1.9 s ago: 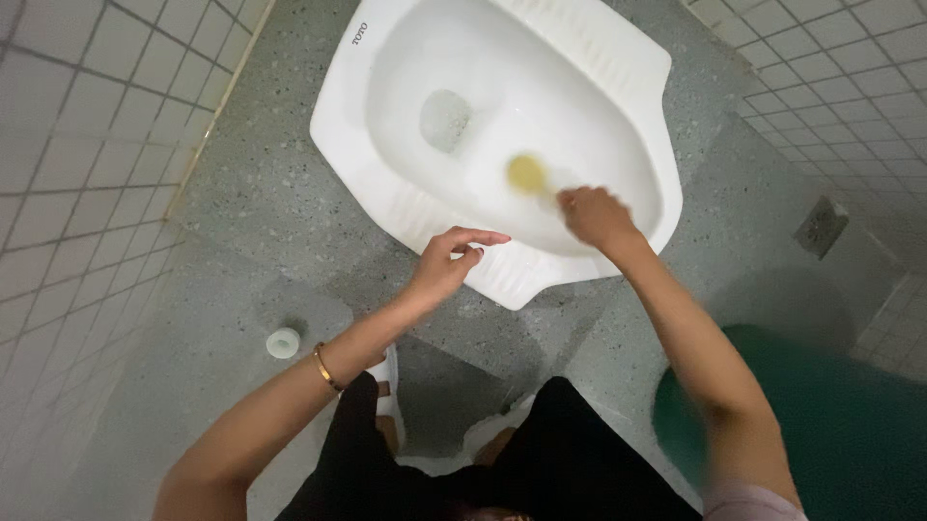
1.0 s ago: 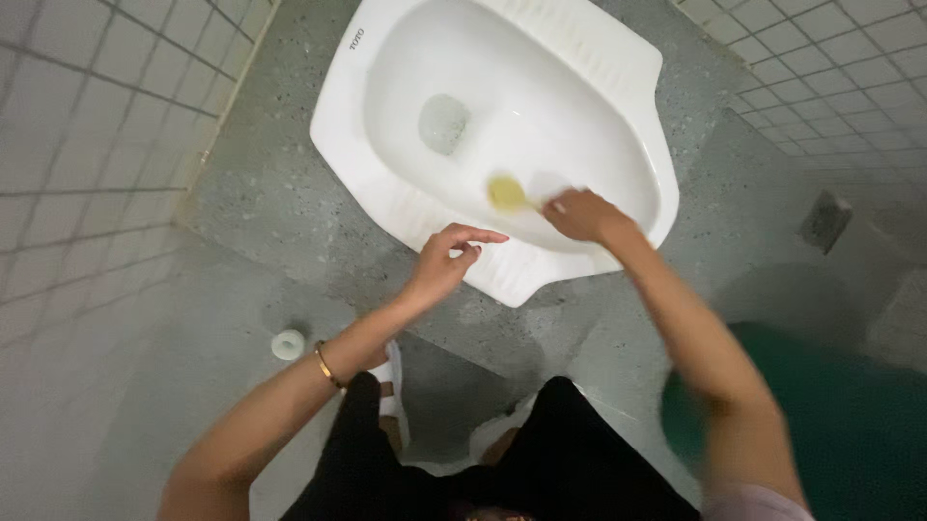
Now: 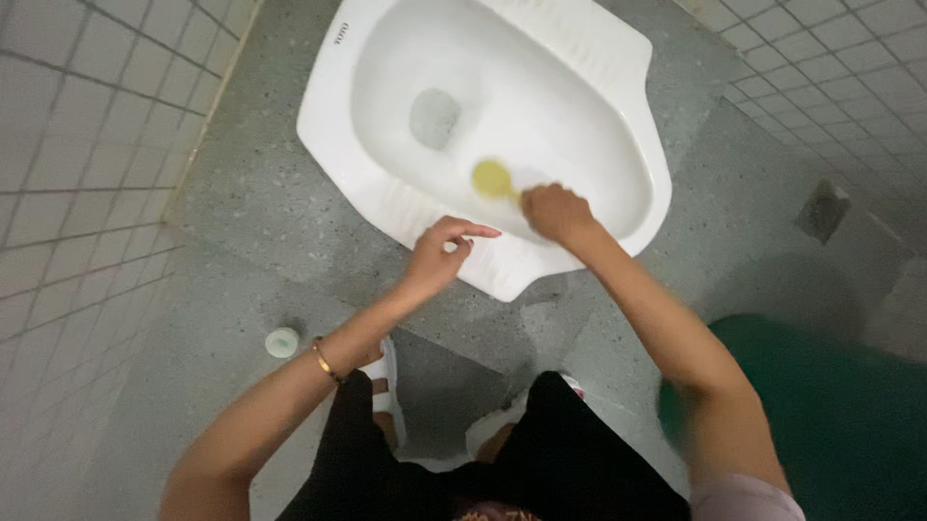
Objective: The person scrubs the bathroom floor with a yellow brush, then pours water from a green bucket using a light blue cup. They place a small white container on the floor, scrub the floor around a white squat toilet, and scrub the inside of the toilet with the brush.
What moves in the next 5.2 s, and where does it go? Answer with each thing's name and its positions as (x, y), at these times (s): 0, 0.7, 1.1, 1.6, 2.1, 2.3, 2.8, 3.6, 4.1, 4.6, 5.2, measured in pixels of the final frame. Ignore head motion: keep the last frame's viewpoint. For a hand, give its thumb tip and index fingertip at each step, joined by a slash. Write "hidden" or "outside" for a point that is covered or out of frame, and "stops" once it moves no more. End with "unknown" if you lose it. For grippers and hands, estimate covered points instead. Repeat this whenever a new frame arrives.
yellow scrub brush: (507, 191) (521, 174) (602, 194) (599, 159) (702, 167) (644, 191) (645, 190) (649, 204) (659, 218) (634, 262) (637, 266)
left hand: (469, 243)/(494, 235) (468, 248)/(493, 238) (466, 243)/(490, 235) (453, 245)/(480, 237) (455, 242)/(483, 234) (469, 242)/(496, 235) (473, 244)/(501, 238) (482, 247)/(508, 244) (477, 246)/(504, 241) (485, 252)/(514, 246) (503, 257)/(532, 254)
right hand: (534, 206)/(542, 207) (534, 191)/(538, 191) (622, 209)/(628, 220) (617, 182)/(622, 180) (699, 194)/(708, 188) (654, 220)/(661, 201) (651, 220)/(662, 196) (649, 230)/(661, 209) (670, 246)/(673, 249) (636, 297)/(643, 282) (633, 302)/(641, 287)

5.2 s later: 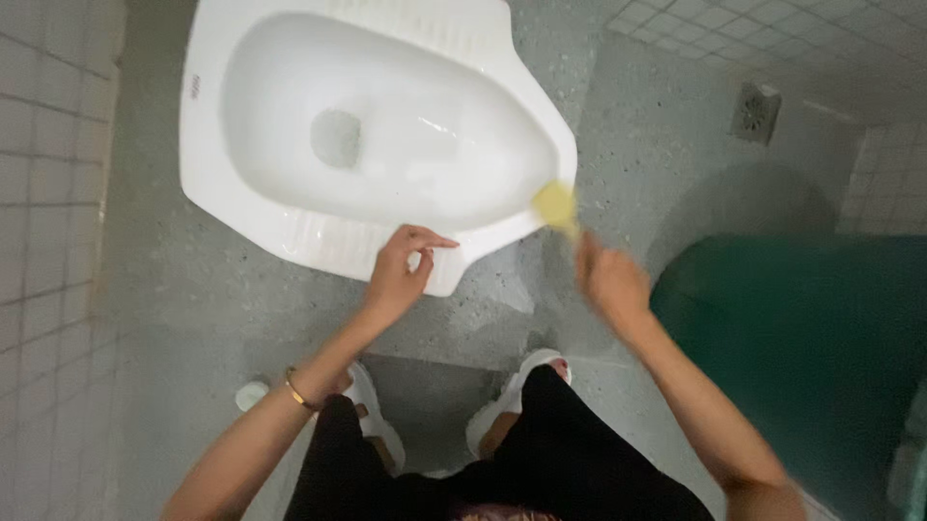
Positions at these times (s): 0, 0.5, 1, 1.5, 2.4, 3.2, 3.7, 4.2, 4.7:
yellow scrub brush: (569, 224) (566, 171) (536, 87) (584, 134) (578, 213) (448, 218) (535, 180) (532, 176) (534, 171)
left hand: (426, 255)/(452, 243) (422, 254)/(448, 244) (426, 250)/(452, 240) (425, 249)/(450, 241) (435, 250)/(460, 245) (386, 243)/(411, 229) (385, 240)/(411, 227) (371, 242)/(396, 228) (371, 244)/(396, 229)
right hand: (574, 261)/(581, 244) (583, 191)/(588, 185) (556, 115)/(561, 111) (604, 155)/(597, 158) (584, 240)/(569, 244) (478, 214)/(472, 213) (538, 189)/(539, 183) (538, 188)/(535, 184) (554, 181)/(547, 176)

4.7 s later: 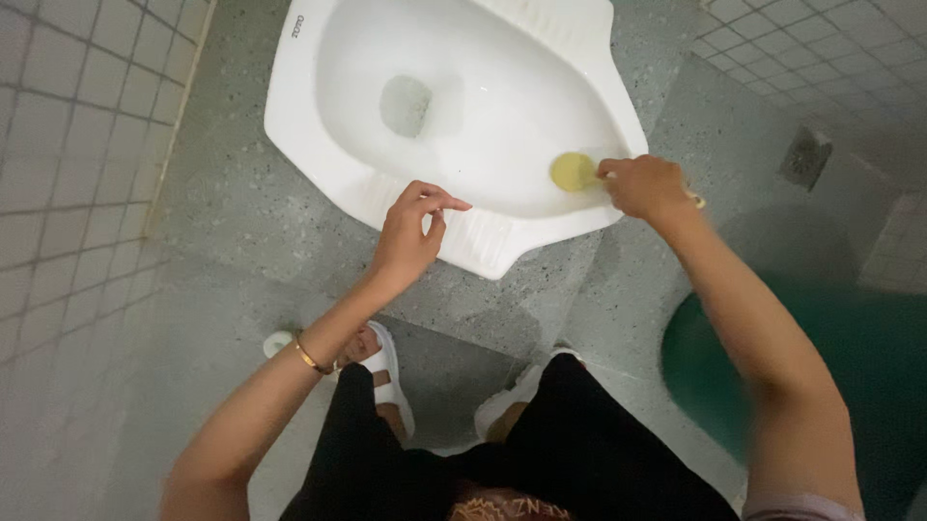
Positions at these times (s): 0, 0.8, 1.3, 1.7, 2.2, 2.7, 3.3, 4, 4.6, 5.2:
yellow scrub brush: (591, 177) (500, 152) (456, 177) (434, 178) (364, 83) (360, 77) (348, 125) (350, 22) (338, 11) (325, 95)
left hand: (435, 219)/(464, 209) (360, 207)/(388, 187) (350, 206)/(375, 186) (305, 198)/(322, 176) (298, 192)/(310, 167) (295, 192)/(310, 170) (280, 192)/(293, 166) (276, 194)/(289, 165) (264, 188)/(276, 161) (262, 182)/(275, 160)
right hand: (610, 189)/(601, 184) (513, 163)/(513, 156) (475, 179)/(470, 172) (455, 176)/(452, 175) (363, 94)/(366, 96) (372, 97)/(370, 94) (370, 151)/(367, 140) (370, 49)/(361, 22) (364, 48)/(351, 33) (351, 113)/(331, 88)

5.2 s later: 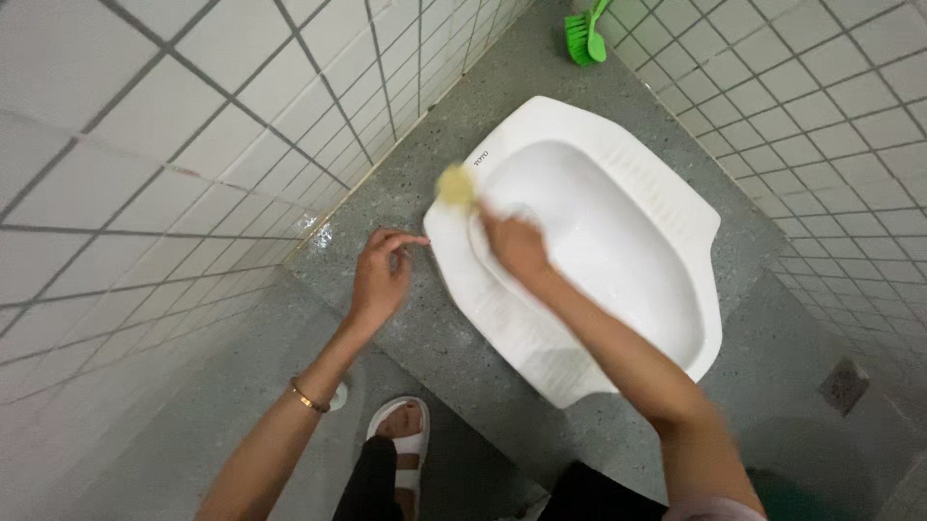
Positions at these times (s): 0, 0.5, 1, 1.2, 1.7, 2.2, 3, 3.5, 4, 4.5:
yellow scrub brush: (471, 201) (558, 121) (596, 157) (650, 182) (575, 132) (591, 138) (722, 263) (657, 270) (570, 193) (575, 188)
left hand: (405, 257)/(424, 244) (391, 262)/(410, 244) (407, 258)/(429, 246) (404, 260)/(427, 247) (436, 263)/(456, 249) (443, 262)/(464, 253) (444, 261)/(467, 252) (448, 270)/(472, 261) (456, 276)/(479, 267) (444, 276)/(464, 268)
right hand: (486, 222)/(477, 197) (531, 160)/(534, 140) (603, 173)/(605, 162) (627, 189)/(633, 177) (575, 159)/(586, 133) (596, 160)/(594, 156) (713, 268)/(722, 259) (660, 288)/(665, 278) (584, 216)/(583, 208) (579, 207)/(582, 201)

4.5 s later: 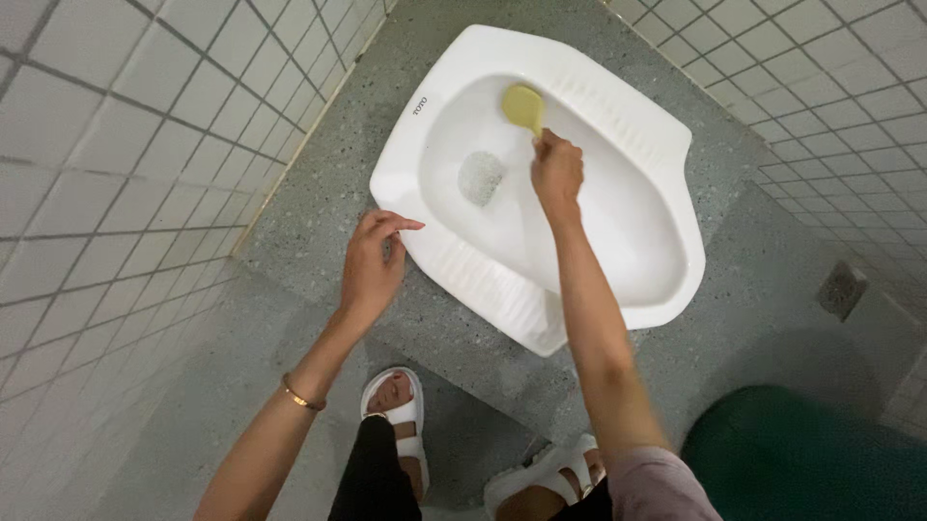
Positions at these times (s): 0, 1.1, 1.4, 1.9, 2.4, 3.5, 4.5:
yellow scrub brush: (533, 124) (456, 155) (467, 117) (450, 129) (444, 209) (558, 279) (517, 245)
left hand: (398, 240)/(417, 228) (372, 234)/(393, 221) (357, 243)/(379, 229) (358, 244)/(379, 229) (363, 240)/(382, 227) (379, 243)/(396, 231) (394, 240)/(411, 227)
right hand: (540, 145)/(543, 139) (471, 156)/(464, 167) (473, 129)/(454, 140) (458, 140)/(441, 157) (453, 217)/(450, 224) (568, 272)/(582, 289) (529, 255)/(532, 250)

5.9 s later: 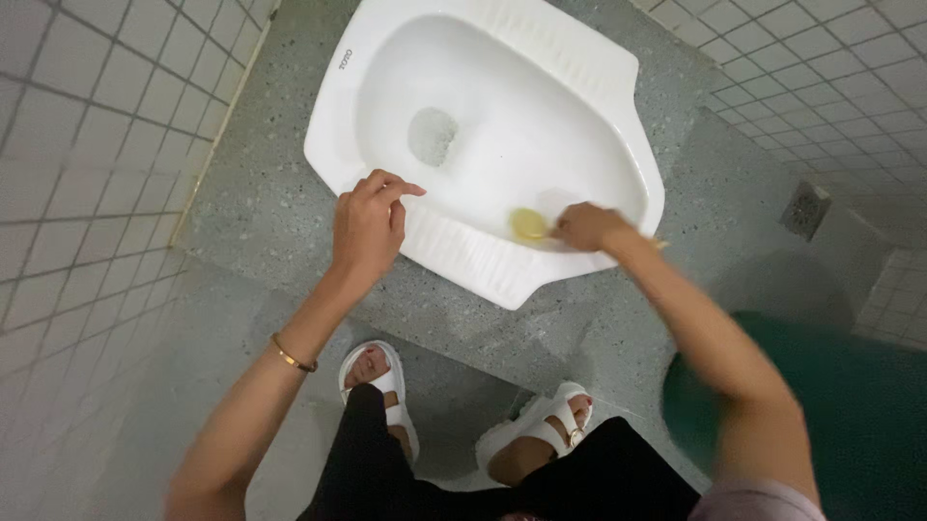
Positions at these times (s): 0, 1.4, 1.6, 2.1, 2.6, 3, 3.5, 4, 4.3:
yellow scrub brush: (546, 230) (458, 192) (444, 192) (410, 140) (413, 173) (461, 140) (418, 145) (413, 151) (418, 120)
left hand: (397, 203)/(418, 195) (356, 200)/(375, 188) (356, 199)/(373, 186) (351, 197)/(370, 185) (338, 198)/(355, 185) (331, 205)/(349, 192) (329, 201)/(347, 186) (336, 195)/(353, 183) (327, 199)/(345, 188)
right hand: (554, 233)/(570, 237) (463, 196)/(482, 200) (447, 194)/(470, 206) (411, 152)/(416, 164) (418, 173)/(430, 196) (469, 156)/(467, 156) (425, 167)/(438, 178) (425, 167)/(434, 173) (428, 144)/(429, 147)

